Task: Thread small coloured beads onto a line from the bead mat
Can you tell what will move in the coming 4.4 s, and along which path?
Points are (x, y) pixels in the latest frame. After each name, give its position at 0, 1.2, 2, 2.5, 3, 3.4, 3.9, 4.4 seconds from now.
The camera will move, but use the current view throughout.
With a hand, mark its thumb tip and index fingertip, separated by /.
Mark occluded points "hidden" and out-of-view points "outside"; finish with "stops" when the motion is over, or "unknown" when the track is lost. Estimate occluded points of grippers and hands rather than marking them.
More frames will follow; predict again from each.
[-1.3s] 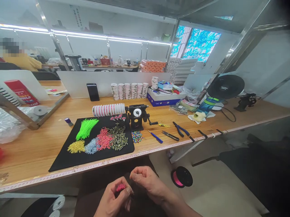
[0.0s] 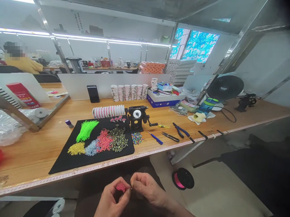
bunch of pink beads: (121, 187) (95, 178) (110, 146) (112, 157) (113, 173) (113, 177) stops
left hand: (133, 187)/(128, 196) (112, 175)/(108, 181) (118, 147)/(117, 146) (117, 140)/(118, 142) (125, 168)/(127, 173) (126, 172)/(128, 177) stops
right hand: (133, 182)/(134, 189) (145, 162)/(142, 176) (137, 171)/(140, 178) (138, 167)/(140, 175) (137, 176)/(137, 181) (137, 179)/(135, 187) stops

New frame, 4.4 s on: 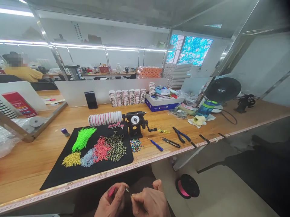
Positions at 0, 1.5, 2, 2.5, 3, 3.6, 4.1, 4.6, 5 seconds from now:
bunch of pink beads: (111, 192) (114, 188) (115, 195) (116, 197) (121, 201) (120, 202) (115, 200) (109, 190) (113, 142)
thin fishing line: (130, 194) (130, 191) (128, 189) (128, 192) (129, 193) (130, 194) (128, 194) (129, 194) (135, 173)
dark green and gold bead: (127, 190) hidden (127, 199) (128, 203) hidden hidden hidden hidden hidden
left hand: (123, 185)/(126, 190) (126, 190)/(125, 184) (126, 192)/(125, 201) (128, 194)/(124, 205) (132, 200)/(125, 210) (131, 199)/(128, 205) (130, 196)/(127, 205) (125, 189)/(123, 199) (114, 147)/(112, 138)
right hand: (137, 193)/(136, 202) (133, 190)/(135, 196) (131, 187)/(131, 190) (130, 190)/(128, 193) (126, 202)/(126, 204) (132, 187)/(133, 194) (132, 200)/(131, 202) (132, 195)/(131, 197) (139, 174)/(140, 181)

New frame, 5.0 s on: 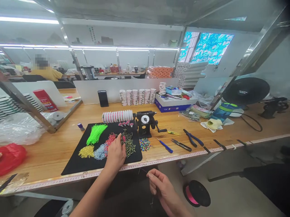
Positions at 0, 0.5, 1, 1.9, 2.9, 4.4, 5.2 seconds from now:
thin fishing line: (144, 171) (145, 184) (143, 190) (137, 196) (137, 195) hidden hidden
left hand: (124, 144)/(123, 135) (100, 158)/(100, 160) (104, 156)/(104, 159) (134, 182)/(134, 193) (138, 184)/(137, 194) (133, 180)/(130, 192) (131, 189)/(134, 192)
right hand: (148, 172)/(149, 179) (145, 181)/(148, 187) (142, 184)/(147, 190) (143, 199)/(141, 203) (141, 199)/(143, 205) (135, 193)/(134, 193) (137, 186)/(137, 191)

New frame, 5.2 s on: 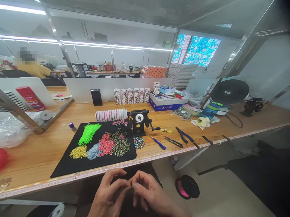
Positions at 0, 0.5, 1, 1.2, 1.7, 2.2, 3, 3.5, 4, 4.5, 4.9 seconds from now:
small yellow bead: hidden hidden hidden hidden hidden (123, 177) (127, 187) stops
left hand: (125, 187)/(128, 189) (123, 185)/(124, 189) (101, 172)/(101, 177) (78, 158)/(78, 163) (79, 159)/(77, 163) (122, 179)/(122, 181) (128, 185)/(128, 195) (129, 190)/(130, 185) (129, 192)/(131, 186) (128, 190)/(131, 185) (127, 193)/(131, 186)
right hand: (131, 183)/(131, 188) (132, 186)/(130, 190) (128, 188)/(124, 194) (128, 192)/(125, 198) (128, 193)/(127, 199) (131, 190)/(132, 195) (133, 191)/(132, 198) stops

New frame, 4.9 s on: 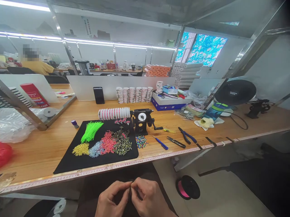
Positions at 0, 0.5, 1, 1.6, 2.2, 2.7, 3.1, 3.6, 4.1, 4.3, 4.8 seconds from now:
thin fishing line: hidden hidden hidden hidden (127, 184) (126, 185) hidden hidden hidden (129, 186) (128, 190)
left hand: (129, 191)/(133, 184) (129, 187)/(128, 173) (128, 192)/(134, 187) (127, 189)/(134, 186) (122, 185)/(126, 183) (120, 183)/(123, 188) (130, 187)/(132, 183) (128, 183)/(127, 192) (127, 181)/(125, 192) (129, 182)/(123, 192) (126, 188)/(122, 195)
right hand: (135, 189)/(134, 196) (133, 188)/(130, 193) (130, 187)/(132, 192) (131, 185)/(133, 189) (127, 183)/(129, 188) (127, 185)/(129, 189) (129, 182)/(129, 189) (128, 182)/(131, 188) (130, 177)/(131, 183) (130, 186)/(131, 192) (129, 191)/(131, 196)

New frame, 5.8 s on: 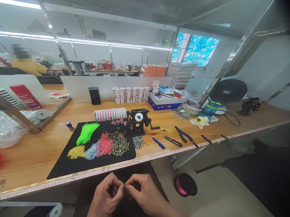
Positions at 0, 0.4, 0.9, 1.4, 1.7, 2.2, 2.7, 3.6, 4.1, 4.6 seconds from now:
left hand: (124, 183)/(120, 193) (126, 185)/(123, 199) (123, 186)/(122, 193) (125, 184)/(123, 192) (124, 187)/(124, 193) (124, 189)/(127, 193) (127, 191)/(130, 193) (127, 187)/(129, 188) (128, 186)/(127, 194) (129, 188)/(128, 192)
right hand: (125, 186)/(125, 193) (127, 187)/(128, 195) (129, 190)/(133, 197) (130, 188)/(129, 191) (134, 184)/(130, 189) (133, 183)/(131, 190) (133, 186)/(131, 190) (132, 188)/(128, 187) (127, 187)/(130, 191) (133, 187)/(134, 192)

